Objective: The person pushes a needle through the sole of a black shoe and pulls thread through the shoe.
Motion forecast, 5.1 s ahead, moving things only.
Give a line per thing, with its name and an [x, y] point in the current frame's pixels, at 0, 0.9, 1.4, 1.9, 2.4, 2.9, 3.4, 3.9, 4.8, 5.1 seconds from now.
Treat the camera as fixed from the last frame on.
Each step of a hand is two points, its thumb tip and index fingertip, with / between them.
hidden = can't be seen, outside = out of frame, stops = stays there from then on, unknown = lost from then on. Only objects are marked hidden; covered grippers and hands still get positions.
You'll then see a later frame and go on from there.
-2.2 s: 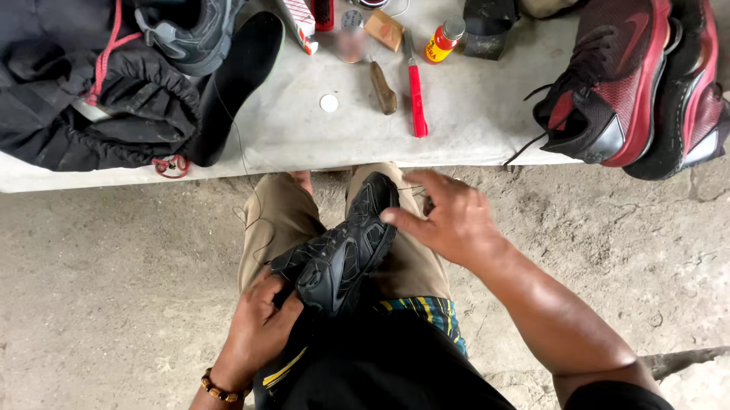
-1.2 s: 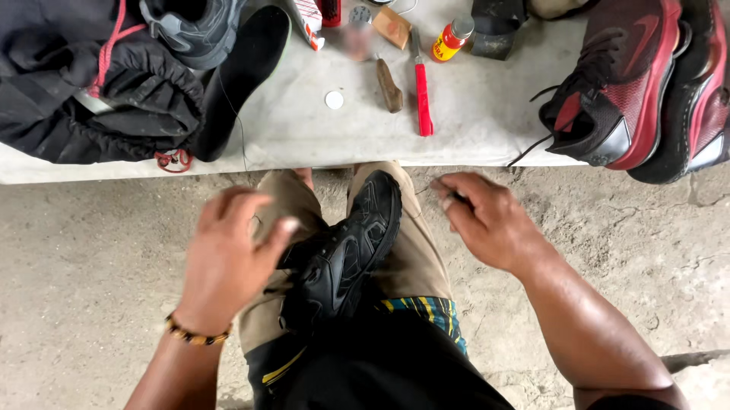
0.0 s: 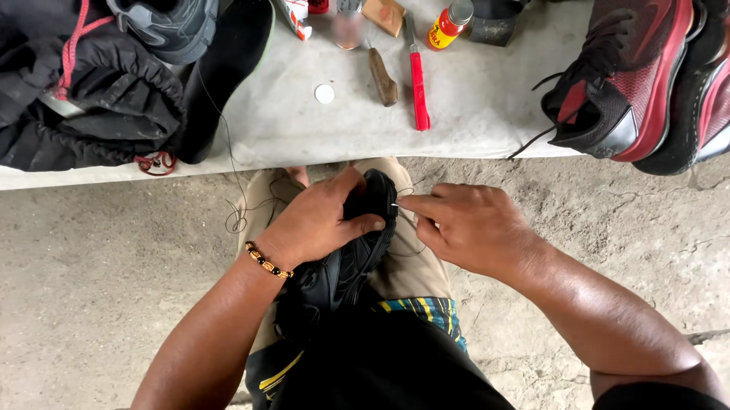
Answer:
black sneaker: [340, 260] [341, 261] [341, 256] [343, 263] [343, 260] [352, 258] [361, 253] [352, 251] stops
thin dark thread: [411, 189] [411, 189] [411, 189] [242, 226] [230, 237] [238, 220] [241, 212] [239, 215] [244, 209] [245, 201]
left hand: [383, 223]/[363, 194] [385, 223]/[368, 204] [347, 221]/[328, 192] [290, 300]/[286, 300] [223, 347]/[233, 345] [339, 296]/[346, 278] [328, 279]/[339, 264] [309, 286]/[317, 291] [320, 285]/[329, 275] [324, 273]/[333, 264]
right hand: [421, 218]/[404, 207] [406, 211]/[406, 207] [414, 212]/[410, 200] [415, 221]/[411, 206] [408, 212]/[411, 199] [412, 217]/[429, 214] [409, 215]/[430, 218] [414, 213]/[437, 217] [415, 214]/[428, 223] [416, 231]/[441, 228]

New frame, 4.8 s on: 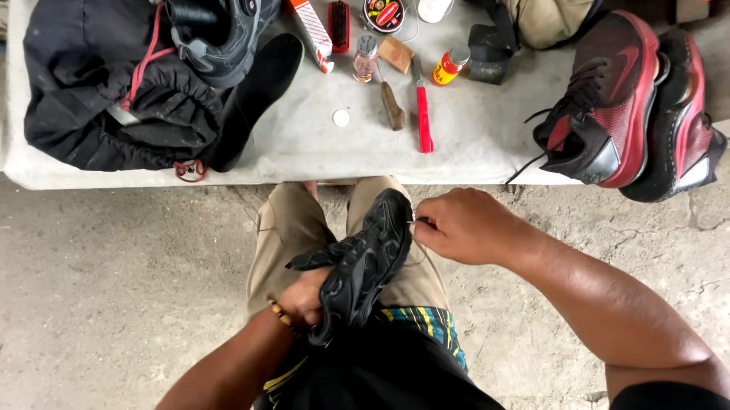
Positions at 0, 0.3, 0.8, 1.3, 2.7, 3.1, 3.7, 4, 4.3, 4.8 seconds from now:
black sneaker: [360, 265] [359, 271] [354, 267] [351, 258] [343, 259] stops
red-handled stitching awl: [419, 222] [418, 226] [418, 217] [439, 198] [422, 206] [424, 217] [469, 236] [542, 225] [432, 221] [440, 214]
thin dark thread: [258, 223] [258, 218] [257, 215] [419, 198] [403, 203] [408, 229] [425, 208] [450, 202] [411, 206] [417, 205]
left hand: [323, 301]/[333, 291] [328, 291]/[337, 283] [341, 289]/[350, 278] [331, 289]/[338, 278] [254, 315]/[253, 323] [303, 308]/[301, 299] [305, 307]/[298, 301] [304, 307]/[297, 305] [303, 307]/[297, 303] [302, 305]/[285, 311]
right hand: [415, 224]/[427, 234] [416, 239]/[439, 239] [420, 225]/[430, 225] [404, 215]/[443, 201] [412, 210]/[408, 194] [416, 225]/[407, 210] [467, 226]/[448, 223] [563, 220]/[555, 170] [411, 217]/[403, 190] [418, 218]/[421, 227]

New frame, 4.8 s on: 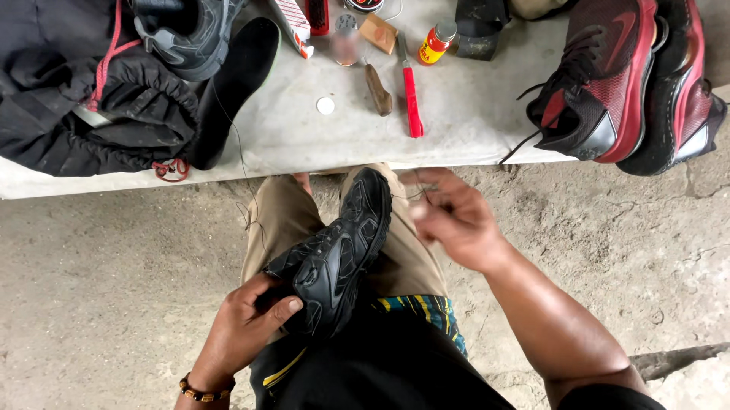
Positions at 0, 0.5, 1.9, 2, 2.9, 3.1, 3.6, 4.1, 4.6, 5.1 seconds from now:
black sneaker: [339, 252] [338, 255] [338, 251] [339, 250] [343, 250] [343, 247] [347, 255] [349, 263] [346, 259] [342, 259]
red-handled stitching awl: [433, 203] [404, 211] [402, 208] [402, 208] [397, 208] [390, 204] [415, 217] [422, 218] [413, 209] [408, 205]
thin dark thread: [411, 194] [395, 209] [252, 192] [252, 192] [252, 192] [252, 192] [247, 217] [237, 237] [255, 228] [253, 289]
left hand: [299, 301]/[281, 308] [249, 301]/[216, 330] [374, 221]/[354, 195] [373, 220]/[354, 196] [382, 220]/[365, 203] [382, 220]/[366, 199] [260, 226]/[258, 215] [249, 296]/[254, 294] [275, 285]/[280, 274] [218, 324]/[223, 317]
right hand: [411, 208]/[415, 216] [369, 218]/[408, 217] [402, 213]/[388, 197] [402, 214]/[388, 198] [399, 205]/[391, 206] [388, 209]/[386, 200] [412, 228]/[413, 217] [413, 222]/[420, 204] [412, 217]/[417, 209] [407, 212]/[422, 214]

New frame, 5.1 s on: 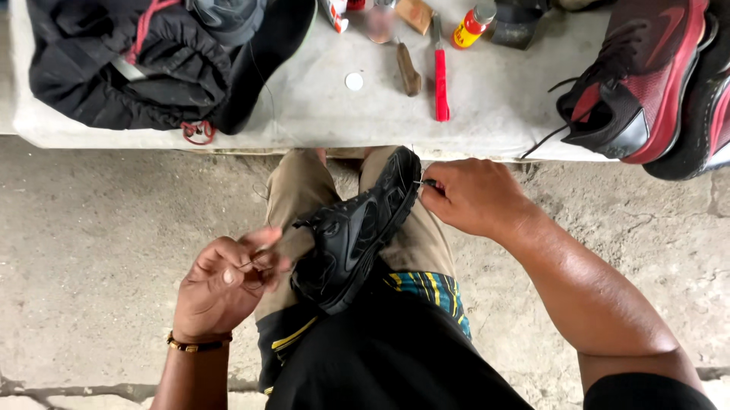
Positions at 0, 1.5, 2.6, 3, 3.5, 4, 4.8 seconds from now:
red-handled stitching awl: [429, 183] [433, 185] [430, 181] [448, 184] [444, 181] [433, 190] [439, 173]
thin dark thread: [268, 253] [261, 188] [262, 167] [256, 172] [421, 187] [419, 163] [416, 172]
left hand: [237, 275]/[243, 269] [343, 246]/[361, 239] [342, 241]/[348, 246] [331, 246]/[338, 252] [313, 240]/[323, 245] [286, 256]/[304, 257] [250, 273]/[260, 264]
right hand: [427, 190]/[442, 194] [424, 189]/[433, 189] [431, 184]/[443, 188] [416, 196]/[462, 185] [445, 184]/[436, 185] [394, 201]/[421, 190] [441, 177]/[431, 161]

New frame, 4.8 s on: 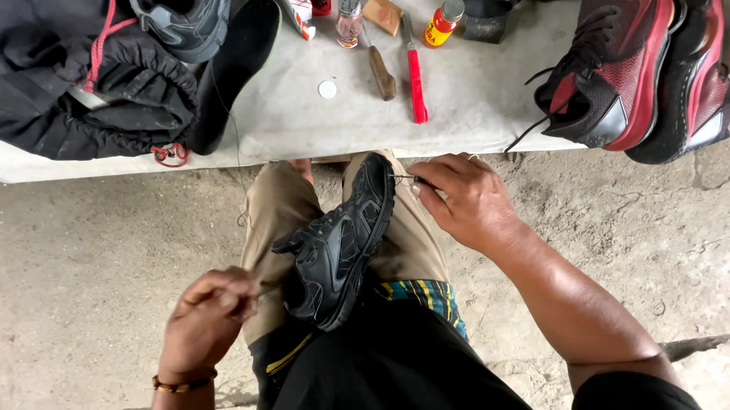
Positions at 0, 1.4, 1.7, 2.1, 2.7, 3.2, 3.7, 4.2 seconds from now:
red-handled stitching awl: [420, 180] [468, 213] [428, 218] [419, 201] [436, 190] [416, 209] [433, 210] [424, 206]
thin dark thread: [397, 180] [412, 191] [407, 192] [404, 190] [404, 183] [409, 180] stops
left hand: [235, 299]/[244, 289] [310, 286]/[298, 286] [309, 283]/[299, 284] [309, 285]/[298, 279] [247, 269]/[248, 279] [363, 218]/[348, 185] [381, 215]/[359, 185] [384, 209]/[365, 186]
right hand: [422, 184]/[410, 168] [466, 192]/[440, 165] [417, 192]/[398, 181] [380, 212]/[407, 183] [403, 205]/[406, 176] [423, 217]/[406, 196] [423, 218]/[416, 194] [420, 209]/[420, 202]

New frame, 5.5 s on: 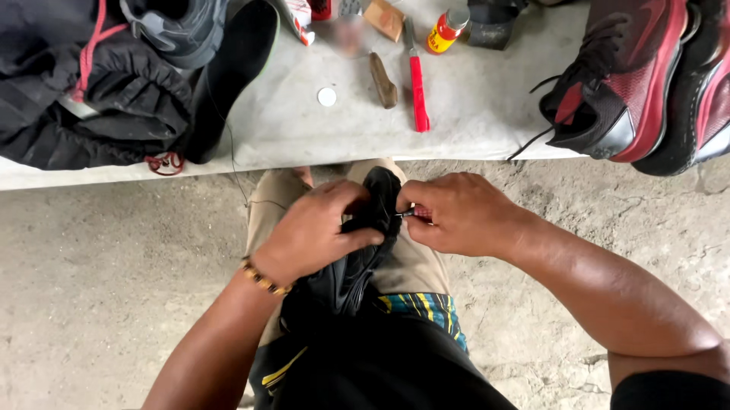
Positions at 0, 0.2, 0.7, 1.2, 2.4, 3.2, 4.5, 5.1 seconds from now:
red-handled stitching awl: [415, 212] [419, 212] [418, 210] [412, 211] [430, 219] [411, 214] [579, 234] [439, 228]
thin dark thread: [240, 188] [240, 188] [276, 300] [246, 210] [406, 211] [236, 236] [458, 203] [405, 200]
left hand: [384, 235]/[370, 198] [286, 221]/[299, 208] [232, 339]/[239, 334] [344, 272]/[347, 263] [328, 265]/[343, 260] [222, 313]/[216, 315] [307, 295]/[298, 297] [306, 290]/[280, 303]
right hand: [406, 225]/[406, 210] [411, 221]/[412, 206] [413, 220]/[421, 203] [405, 219]/[428, 221] [420, 223]/[417, 220] [383, 224]/[402, 213] [604, 229]/[589, 181] [433, 206]/[402, 191]

